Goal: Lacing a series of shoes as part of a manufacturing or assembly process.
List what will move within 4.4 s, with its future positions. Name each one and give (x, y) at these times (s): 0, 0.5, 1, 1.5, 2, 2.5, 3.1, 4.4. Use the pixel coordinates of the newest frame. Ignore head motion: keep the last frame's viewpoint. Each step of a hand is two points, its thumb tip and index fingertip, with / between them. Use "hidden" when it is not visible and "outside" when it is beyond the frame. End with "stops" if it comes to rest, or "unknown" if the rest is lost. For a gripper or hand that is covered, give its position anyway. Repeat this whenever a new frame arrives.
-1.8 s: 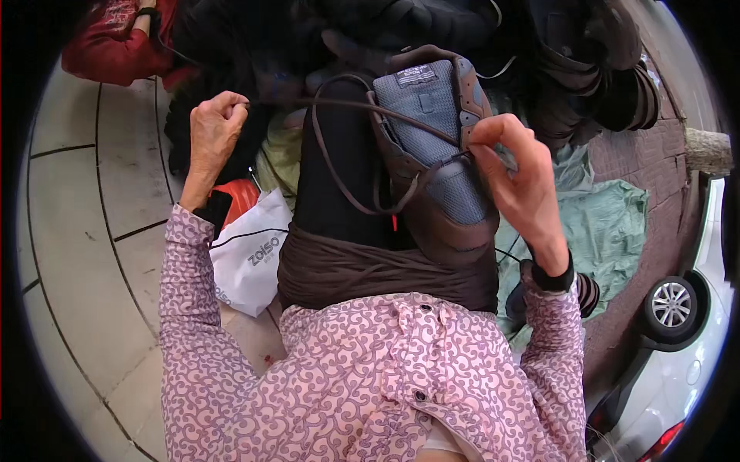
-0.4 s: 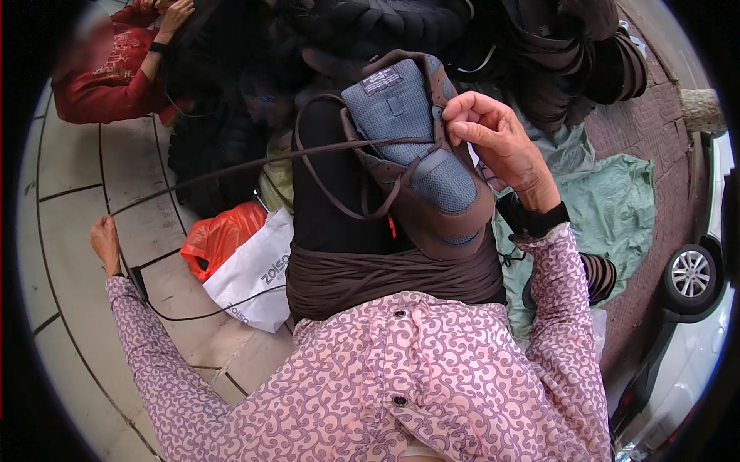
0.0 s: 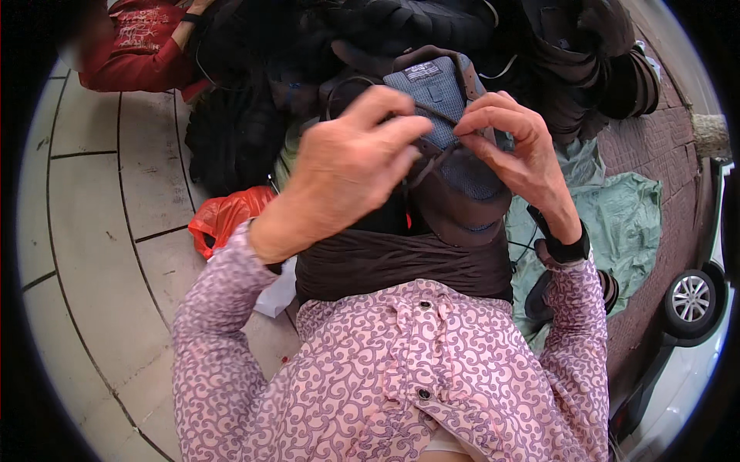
brown shoelace: (437, 150) (423, 154) (423, 158) (427, 159) (424, 160) (426, 171) (435, 141) (438, 164)
left hand: (401, 153)/(414, 132) (422, 172)/(414, 148) (427, 182)/(407, 153) (421, 173)/(409, 153) (426, 177)/(410, 153) (423, 166)/(413, 151) (390, 161)/(400, 146) (413, 200)/(410, 193)
right hand: (467, 141)/(464, 133) (438, 147)/(429, 139) (435, 151)/(426, 143) (435, 151)/(426, 142) (434, 153)/(424, 144) (433, 148)/(426, 141) (623, 32)/(611, 20) (464, 146)/(461, 131)

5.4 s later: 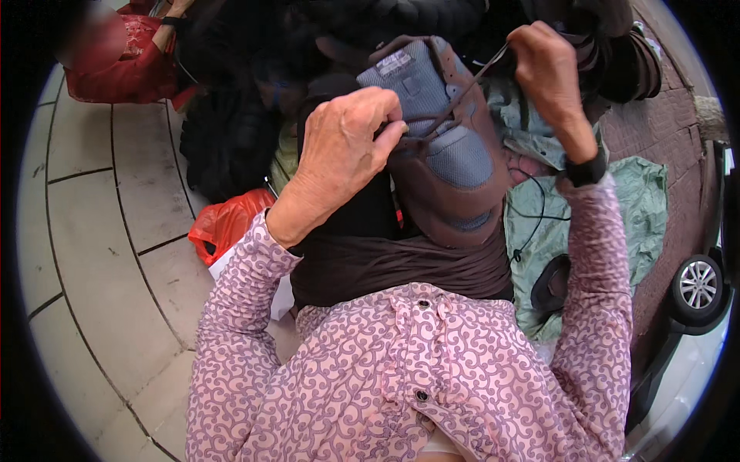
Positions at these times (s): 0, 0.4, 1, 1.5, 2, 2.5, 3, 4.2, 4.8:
brown shoelace: (432, 129) (434, 128) (429, 129) (448, 128) (435, 139) (432, 139) (436, 122) (427, 134) (409, 144)
left hand: (398, 126)/(391, 119) (404, 125)/(392, 116) (416, 182)/(433, 164) (435, 120)/(422, 113) (365, 267)/(382, 243) (104, 334)/(99, 318) (57, 326)/(41, 291) (374, 134)/(383, 141) (391, 155)/(389, 153)
right hand: (512, 39)/(510, 34) (509, 57)/(502, 54) outside outside (585, 99)/(577, 99) (639, 111)/(634, 105) (631, 120)/(627, 115) (464, 109)/(467, 101) (417, 131)/(414, 120)

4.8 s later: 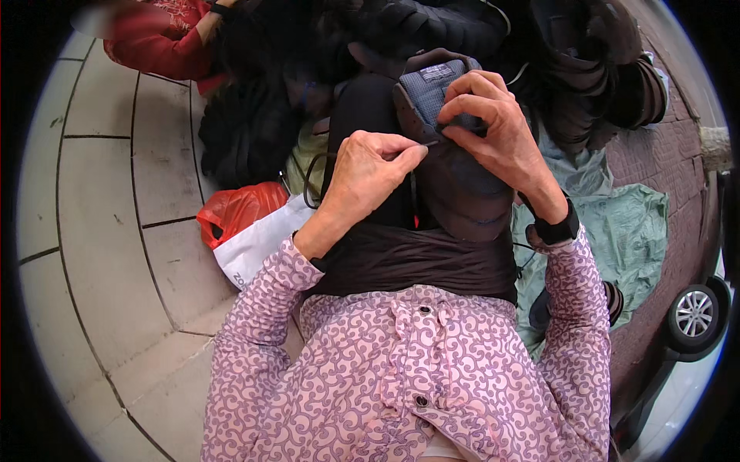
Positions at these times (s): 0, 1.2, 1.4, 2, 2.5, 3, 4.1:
brown and blue shoe upper: (453, 148) (455, 156) (456, 152) (456, 151) (458, 140) (459, 132) (460, 134)
brown shoelace: (437, 143) (438, 146) (438, 143) (435, 140) (470, 140) (465, 140) (472, 136)
left hand: (420, 151)/(416, 150) (431, 146)/(416, 156) (432, 151)/(418, 162) (424, 148)/(418, 136) (412, 135)/(421, 119) (451, 157)/(452, 139) (439, 153)/(441, 141)
right hand: (445, 132)/(444, 121) (447, 131)/(440, 125) (445, 135)/(435, 127) (441, 136)/(435, 129) (560, 44)/(555, 38) (466, 127)/(465, 114) (566, 45)/(561, 38)

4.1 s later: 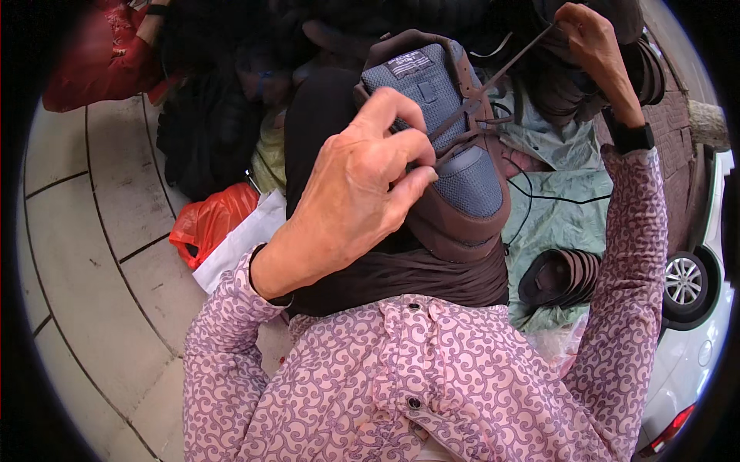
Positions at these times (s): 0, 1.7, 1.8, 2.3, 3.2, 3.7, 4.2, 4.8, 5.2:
brown shoelace: (456, 133) (451, 140) (447, 139) (433, 141) (450, 140) (448, 129) (451, 120) (448, 121) (446, 133)
left hand: (418, 168)/(421, 155) (430, 111)/(428, 107) (421, 109)/(420, 103) (356, 132)/(360, 128) (174, 177)/(174, 176) (134, 146)/(135, 144) (362, 110)/(367, 88) (395, 78)/(385, 87) (367, 120)/(365, 141)
right hand: (563, 20)/(558, 12) (473, 136)/(483, 131) (470, 138)/(480, 134) (469, 136)/(477, 128) (484, 140)/(477, 110) (473, 141)/(477, 119) (496, 124)/(481, 106) (479, 109)/(468, 90) (507, 109)/(480, 86)

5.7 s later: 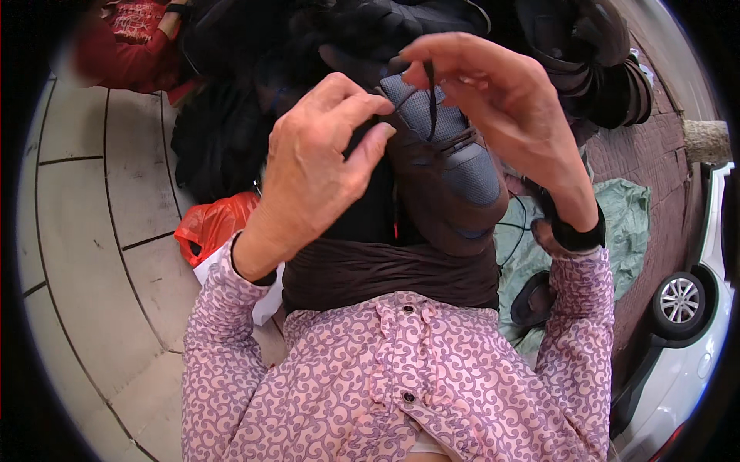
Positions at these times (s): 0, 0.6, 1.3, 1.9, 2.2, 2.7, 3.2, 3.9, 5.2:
brown and blue shoe upper: (449, 152) (445, 149) (442, 152) (439, 153) (442, 152) (439, 159) (437, 156) (436, 154) (430, 160)
brown shoelace: (444, 141) (444, 137) (443, 140) (441, 139) (447, 139) (452, 140) (435, 146) (436, 145) (430, 150)
left hand: (381, 131)/(382, 115) (360, 120)/(355, 115) (341, 177)/(335, 183) (213, 175)/(218, 164) (425, 158)/(426, 146) (436, 145)/(417, 141) (381, 133)/(373, 133) (373, 158)/(363, 161) (69, 240)/(69, 202)
right hand: (445, 84)/(411, 54) (491, 96)/(483, 84) (535, 86)/(530, 85) (536, 97)/(528, 83) (472, 120)/(464, 104) (460, 128)/(454, 111) (459, 125)/(454, 117) (471, 121)/(470, 116) (609, 116)/(605, 104)

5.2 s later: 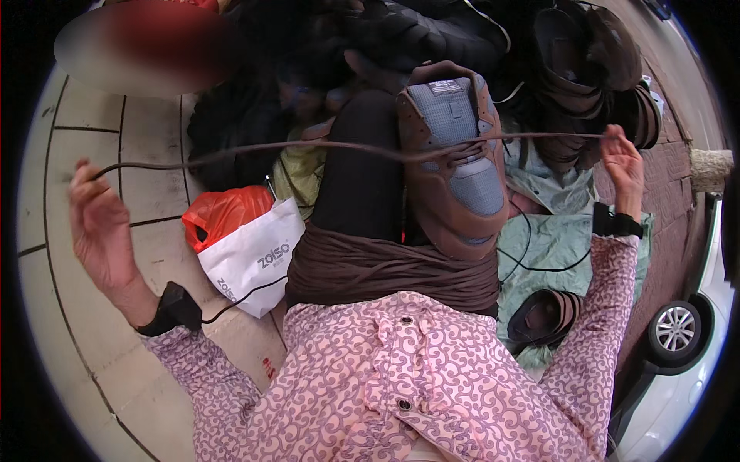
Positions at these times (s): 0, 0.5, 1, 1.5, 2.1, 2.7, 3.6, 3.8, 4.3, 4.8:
brown and blue shoe upper: (454, 159) (455, 159) (463, 150) (462, 151) (468, 156) (469, 158) (455, 158) (450, 158) (448, 159) (454, 156)
left hand: (81, 196)/(87, 158) (420, 135)/(414, 142) (429, 131)/(415, 139) (437, 135)/(419, 141) (430, 137)/(423, 148) (428, 136)/(422, 139) (471, 118)/(474, 104) (467, 118)/(470, 106) (465, 104)/(457, 98) (247, 103)/(246, 105)
right hand: (618, 138)/(615, 127) (634, 204)/(630, 200) (516, 133)/(511, 136) (505, 123)/(503, 132) (465, 125)/(467, 112) (448, 142)/(440, 135) (492, 131)/(493, 126) (487, 125)/(487, 119) (490, 130)/(495, 127) (518, 123)/(519, 120)

